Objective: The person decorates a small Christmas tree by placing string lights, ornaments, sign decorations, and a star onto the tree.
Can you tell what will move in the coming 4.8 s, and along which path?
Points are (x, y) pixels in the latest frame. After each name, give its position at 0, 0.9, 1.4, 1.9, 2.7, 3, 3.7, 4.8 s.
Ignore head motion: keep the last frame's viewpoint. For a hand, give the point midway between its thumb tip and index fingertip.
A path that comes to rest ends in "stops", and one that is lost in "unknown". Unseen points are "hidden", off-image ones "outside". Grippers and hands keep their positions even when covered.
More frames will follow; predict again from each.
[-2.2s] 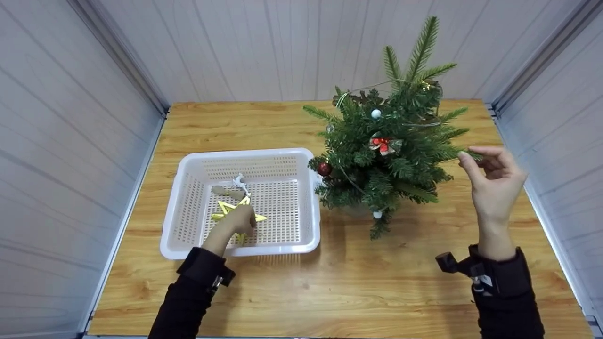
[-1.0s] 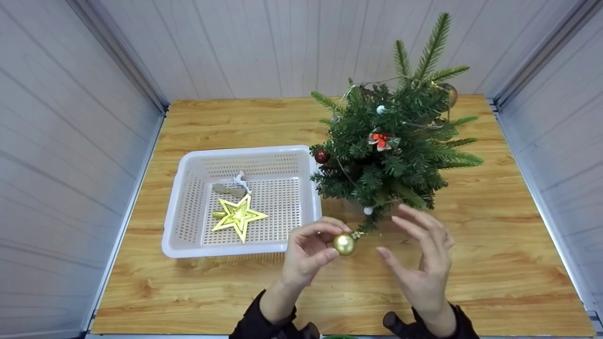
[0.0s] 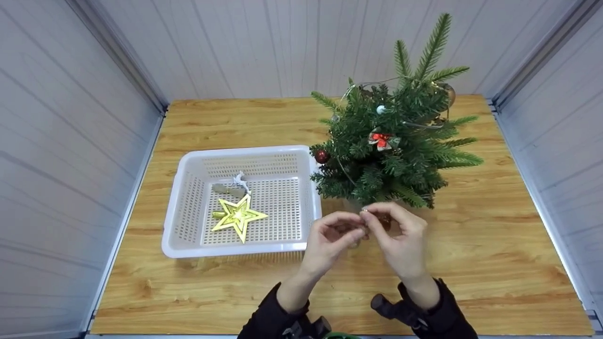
small gold ball ornament: (353, 242) (354, 214) (352, 207) stops
white reindeer ornament: (241, 182) (241, 182) (241, 182) (241, 182) hidden hidden (243, 192) (378, 226)
left hand: (359, 224) (350, 196) (345, 202) (286, 175) (239, 179) (238, 179) (238, 181) (351, 223)
right hand: (361, 211) (366, 193) (443, 186) (467, 160) (469, 156) (469, 158) (468, 158) (393, 230)

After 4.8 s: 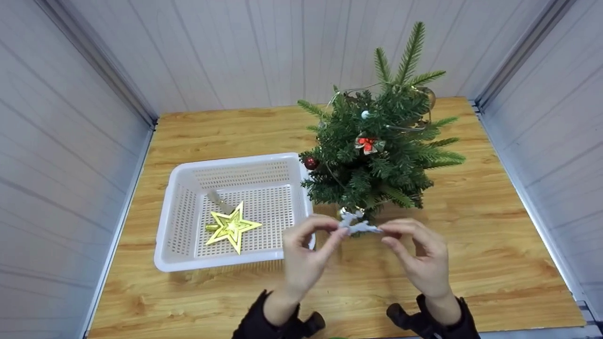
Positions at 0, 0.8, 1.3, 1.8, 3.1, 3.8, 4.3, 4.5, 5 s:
white reindeer ornament: (358, 225) (455, 185) (445, 162) (442, 177) (410, 207) (382, 181) (372, 181) (370, 184) (375, 183)
left hand: (341, 226) (362, 217) (364, 182) (328, 167) (356, 200) (350, 203) (353, 204) (352, 204) (368, 182)
right hand: (382, 231) (472, 192) (464, 170) (462, 180) (439, 212) (406, 187) (389, 190) stops

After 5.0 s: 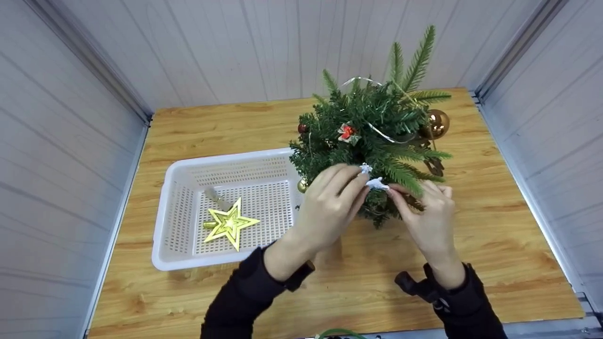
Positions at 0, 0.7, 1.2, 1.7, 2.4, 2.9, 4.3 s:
white reindeer ornament: (373, 182) (383, 187) (381, 189) (381, 184) (382, 176) (368, 176) (366, 171)
left hand: (366, 179) (365, 170) (370, 157) (374, 158) (369, 169) (318, 176) (343, 183)

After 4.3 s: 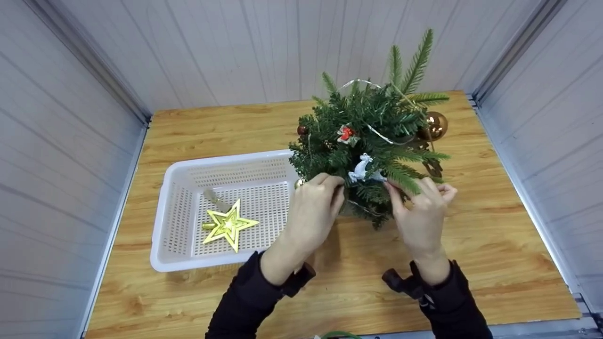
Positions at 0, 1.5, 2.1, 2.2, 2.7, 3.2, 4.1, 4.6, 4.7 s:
white reindeer ornament: (364, 171) (371, 181) (368, 185) (372, 183) (390, 207) (392, 149) (383, 151) (382, 134) (382, 135)
left hand: (340, 181) (349, 178) (348, 177) (347, 178) (349, 178) (348, 180) (370, 156) (368, 137) (367, 140)
right hand: (383, 180) (390, 184) (388, 185) (390, 185) (413, 201) (414, 150) (400, 153) (400, 134) (399, 136)

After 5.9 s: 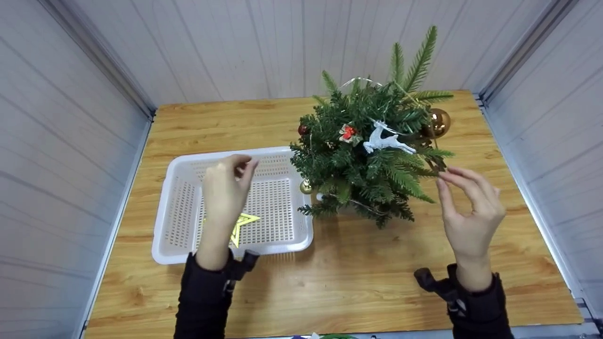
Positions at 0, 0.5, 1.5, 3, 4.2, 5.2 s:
beige ribbon bow: (222, 198) (224, 200) (226, 202) (306, 206) (365, 239) (442, 200)
left hand: (254, 159) (221, 194) (219, 202) (298, 201) (354, 241) (360, 218)
right hand: (437, 175) (420, 196) (414, 201) (423, 206) (381, 236) (449, 200)

